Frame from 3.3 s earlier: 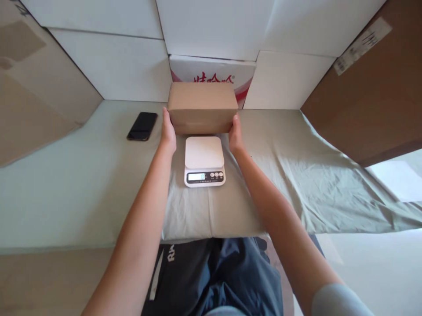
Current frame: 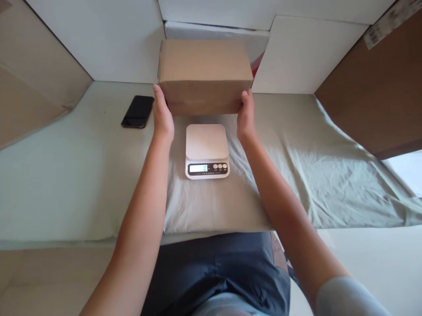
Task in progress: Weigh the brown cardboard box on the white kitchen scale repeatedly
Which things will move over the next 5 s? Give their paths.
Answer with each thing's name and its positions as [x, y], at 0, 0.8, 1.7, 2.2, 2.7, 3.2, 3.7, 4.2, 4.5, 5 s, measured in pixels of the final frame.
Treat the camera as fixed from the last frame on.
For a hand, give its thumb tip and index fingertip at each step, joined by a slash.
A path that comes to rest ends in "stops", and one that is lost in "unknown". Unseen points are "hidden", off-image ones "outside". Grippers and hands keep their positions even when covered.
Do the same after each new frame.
brown cardboard box: [205, 77] [209, 115] [207, 119] stops
right hand: [239, 87]/[230, 84] [251, 137]/[238, 119] [247, 140]/[235, 123] [247, 139]/[235, 124] [246, 141]/[236, 124] [251, 142]/[241, 122] [253, 139]/[242, 121] [252, 138]/[238, 126] [252, 137]/[238, 124] [251, 135]/[235, 123]

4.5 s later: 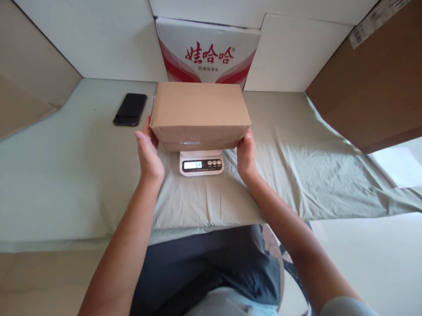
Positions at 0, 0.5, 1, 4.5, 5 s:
brown cardboard box: [201, 116] [201, 116] [201, 116] [201, 116] [200, 93]
left hand: [137, 129]/[159, 112] [138, 130]/[167, 118] [139, 130]/[167, 117] [160, 99]/[178, 101] [153, 96]/[178, 102]

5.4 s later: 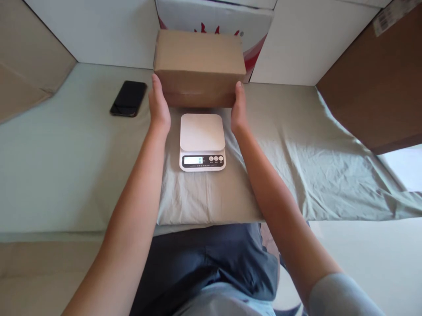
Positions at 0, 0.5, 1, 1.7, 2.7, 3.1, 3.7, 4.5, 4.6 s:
brown cardboard box: [200, 69] [205, 103] [206, 104] [206, 108] stops
left hand: [150, 69]/[174, 77] [140, 116]/[174, 111] [143, 138]/[166, 114] [146, 141]/[170, 119] [150, 140]/[171, 118] [148, 138]/[170, 117] [143, 134]/[164, 115] [142, 133]/[166, 115] [139, 133]/[167, 114]
right hand: [238, 72]/[227, 70] [254, 121]/[234, 107] [256, 134]/[241, 107] [249, 143]/[242, 117] [247, 141]/[239, 116] [251, 141]/[241, 113] [253, 137]/[248, 110] stops

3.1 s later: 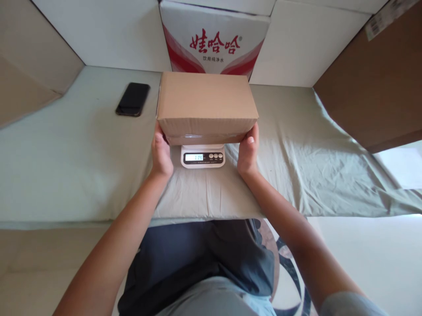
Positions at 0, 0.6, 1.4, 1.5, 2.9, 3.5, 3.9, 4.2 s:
brown cardboard box: [207, 109] [207, 109] [207, 109] [207, 109] [207, 110] [206, 71] [204, 83] [206, 85]
left hand: [152, 135]/[172, 116] [147, 131]/[167, 114] [146, 130]/[169, 114] [144, 131]/[170, 114] [147, 122]/[172, 111] [139, 56]/[174, 67] [148, 77]/[181, 79] [149, 75]/[182, 80]
right hand: [249, 139]/[240, 112] [252, 135]/[247, 110] [251, 132]/[244, 109] [251, 132]/[245, 108] [250, 127]/[234, 109] [253, 81]/[232, 72] [245, 86]/[228, 87] [238, 90]/[230, 89]

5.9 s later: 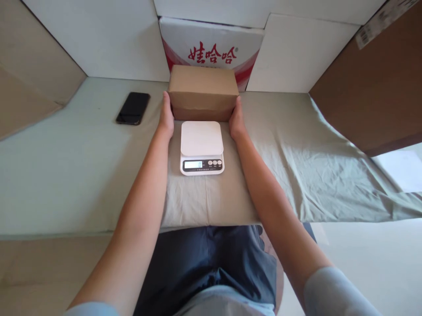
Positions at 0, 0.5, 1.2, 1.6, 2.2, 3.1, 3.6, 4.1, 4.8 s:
brown cardboard box: [203, 93] [202, 89] [208, 117] stops
left hand: [157, 83]/[182, 92] [139, 97]/[170, 99] [148, 142]/[176, 129] [148, 139]/[176, 126] [149, 138]/[174, 120] [131, 138]/[152, 114] [132, 139]/[158, 113] [126, 141]/[158, 112] [123, 136]/[160, 113]

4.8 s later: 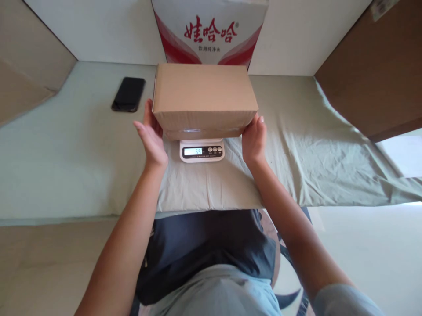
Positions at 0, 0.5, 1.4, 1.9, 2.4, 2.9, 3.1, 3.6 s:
brown cardboard box: [205, 102] [205, 102] [205, 102] [205, 102] [205, 103] [200, 65] [198, 72] [197, 77]
left hand: [120, 123]/[157, 100] [125, 117]/[158, 100] [122, 119]/[165, 101] [135, 119]/[166, 100] [140, 115]/[169, 97] [137, 61]/[167, 63] [149, 67]/[170, 71] [152, 75]/[168, 76]
right hand: [260, 115]/[236, 105] [263, 110]/[232, 109] [260, 109]/[232, 103] [261, 110]/[232, 106] [253, 112]/[232, 104] [244, 68]/[226, 61] [233, 74]/[219, 73] [233, 82]/[218, 77]

